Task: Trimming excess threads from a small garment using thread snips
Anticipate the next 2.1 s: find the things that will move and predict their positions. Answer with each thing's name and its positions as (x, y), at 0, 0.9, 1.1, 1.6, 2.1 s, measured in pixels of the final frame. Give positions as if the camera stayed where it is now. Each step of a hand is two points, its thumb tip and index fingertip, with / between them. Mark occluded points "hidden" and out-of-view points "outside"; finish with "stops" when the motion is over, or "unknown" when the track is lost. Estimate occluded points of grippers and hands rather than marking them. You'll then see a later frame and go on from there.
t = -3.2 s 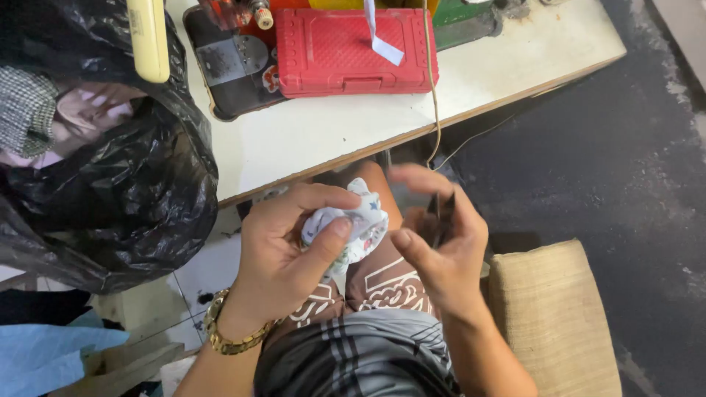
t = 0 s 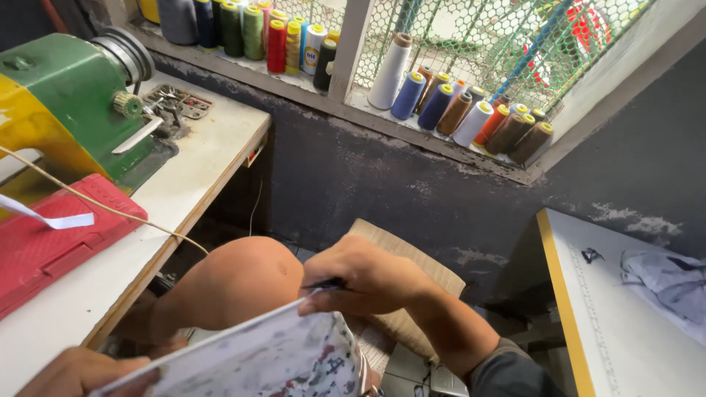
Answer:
small white printed garment: (265, 358) (115, 378) (119, 362) (122, 347) (119, 365)
black thread snips: (327, 285) (151, 340) (148, 333) (160, 329) (149, 319)
left hand: (159, 375)/outside (94, 368)/(99, 380) (98, 356)/(97, 377) (105, 356)/(102, 379) (92, 379)/outside
right hand: (300, 310)/(306, 300) (144, 350)/(177, 361) (139, 345)/(179, 354) (156, 338)/(191, 339) (141, 329)/(172, 334)

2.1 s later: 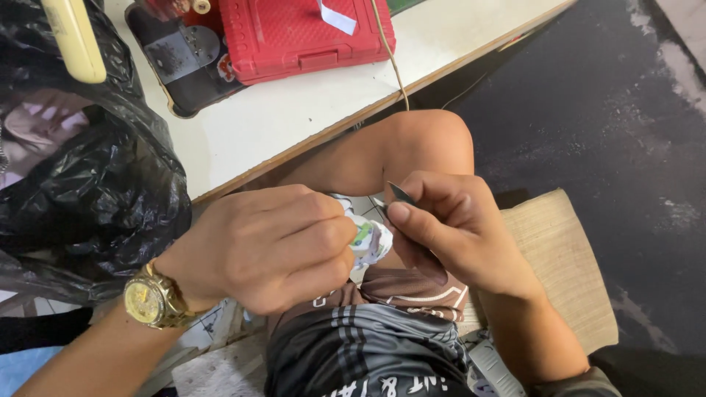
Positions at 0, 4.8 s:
small white printed garment: (366, 240) (477, 184)
black thread snips: (399, 205) (543, 181)
right hand: (392, 212)/(408, 234) (506, 177)/(486, 161)

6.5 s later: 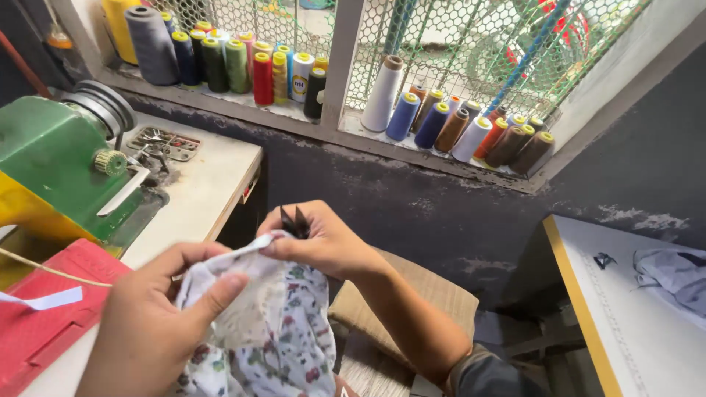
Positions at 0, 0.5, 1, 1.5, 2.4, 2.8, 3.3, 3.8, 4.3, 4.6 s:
small white printed garment: (265, 325) (256, 342) (257, 348) (253, 364) (244, 365) (229, 373) (239, 375) (218, 347) (230, 357) (230, 351)
black thread snips: (295, 224) (270, 274) (267, 282) (253, 323) (256, 320) (259, 309) (269, 305) (258, 307) (255, 302) (250, 271)
left hand: (240, 281)/(234, 269) (214, 317)/(216, 338) (224, 333)/(216, 324) (224, 344)/(227, 333) (220, 347)/(212, 335) (229, 336)/(228, 348) (232, 321)/(230, 329) (261, 261)/(267, 262) (226, 326)/(242, 327) (231, 310)/(196, 255)
right hand: (262, 251)/(261, 250) (249, 297)/(252, 299) (244, 300)/(249, 298) (256, 337)/(248, 347) (236, 348)/(225, 304) (237, 320)/(257, 318) (247, 319)/(263, 319) (237, 322)/(258, 319) (234, 317)/(255, 315) (226, 289)/(230, 291)

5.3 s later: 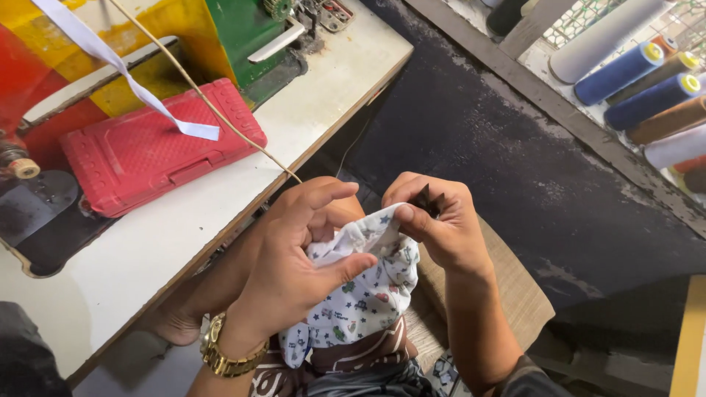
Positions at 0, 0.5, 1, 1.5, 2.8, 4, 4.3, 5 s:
small white printed garment: (359, 285) (347, 280) (343, 286) (347, 285) (335, 292) (343, 282) (353, 274) (352, 263)
black thread snips: (428, 203) (409, 242) (380, 253) (381, 255) (359, 262) (342, 267) (349, 259) (354, 254)
left hand: (371, 259)/(355, 193) (352, 237)/(334, 176) (352, 241)/(333, 185) (353, 240)/(337, 187) (342, 257)/(344, 253) (327, 260)/(325, 255) (329, 263)/(334, 252) (332, 252)/(332, 250)
right hand: (397, 209)/(393, 215) (414, 229)/(406, 215) (375, 252)/(366, 246) (378, 252)/(370, 247) (357, 250)/(352, 259) (345, 257)/(354, 266) (346, 257)/(344, 267) (345, 253)/(344, 269)

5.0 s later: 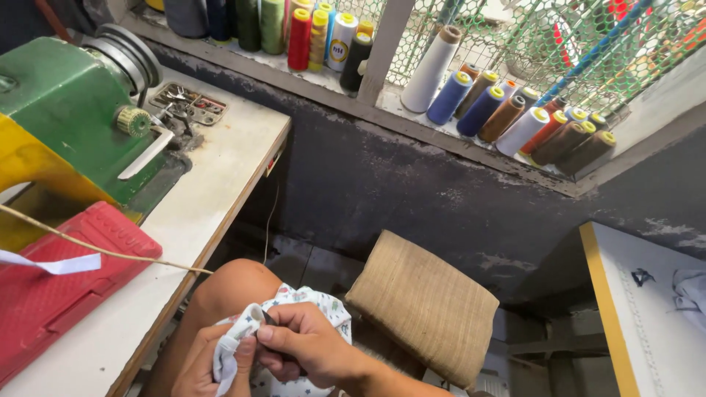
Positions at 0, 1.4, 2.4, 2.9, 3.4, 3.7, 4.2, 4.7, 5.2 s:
small white printed garment: (276, 336) (277, 360) (249, 371) (256, 355) (240, 381) (235, 383) (222, 358) stops
black thread snips: (271, 328) (265, 347) (261, 352) (256, 347) (280, 320) (278, 321) (257, 375) (247, 376) (249, 377)
left hand: (250, 334)/(253, 331) (236, 346)/(242, 340) (225, 341)/(244, 370) (224, 352)/(247, 366) (220, 378)/(224, 363) (196, 355)/(201, 351) (187, 372)/(199, 387) (191, 376)/(200, 395) (192, 377)/(201, 396)
right hand: (260, 331)/(267, 347) (247, 343)/(255, 360) (243, 339)/(246, 359) (247, 343)/(252, 357) (252, 352)/(244, 320) (243, 349)/(244, 337) (249, 382)/(257, 388) (239, 384)/(251, 395) (241, 384)/(253, 393)

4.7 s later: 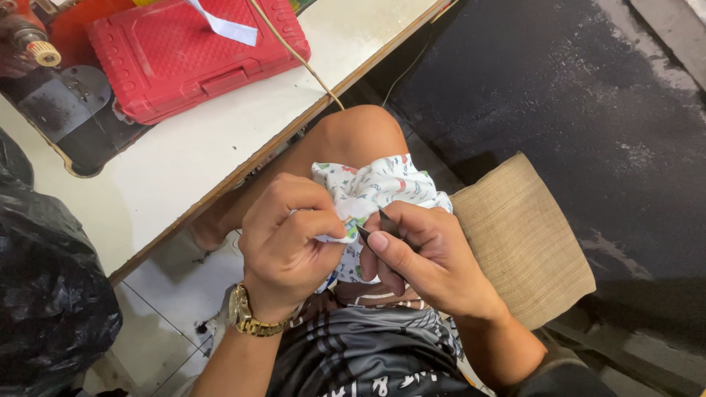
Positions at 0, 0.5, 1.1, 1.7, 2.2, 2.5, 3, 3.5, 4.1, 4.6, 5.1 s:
small white printed garment: (366, 205) (367, 204) (365, 205) (362, 204) (364, 204) (365, 205) (363, 206) (366, 208) (367, 206) (369, 203) (378, 215)
black thread snips: (381, 234) (382, 236) (384, 233) (388, 232) (387, 229) (398, 230) (393, 229) (408, 229) (396, 230) (390, 231) (538, 194)
left hand: (336, 205)/(339, 227) (336, 206)/(340, 229) (339, 211)/(345, 231) (329, 209)/(339, 232) (335, 211)/(341, 232) (336, 210)/(341, 234) (340, 214)/(341, 235) (346, 222)/(343, 237) (350, 219)/(349, 238) (360, 222)/(366, 231) (341, 231)/(348, 243)
right hand: (373, 237)/(375, 251) (376, 238)/(378, 251) (378, 234)/(380, 248) (378, 232)/(381, 248) (379, 230)/(380, 244) (389, 227)/(396, 245) (385, 228)/(386, 241) (398, 214)/(399, 232) (390, 222)/(392, 238) (382, 226)/(385, 246) (543, 168)/(519, 187)

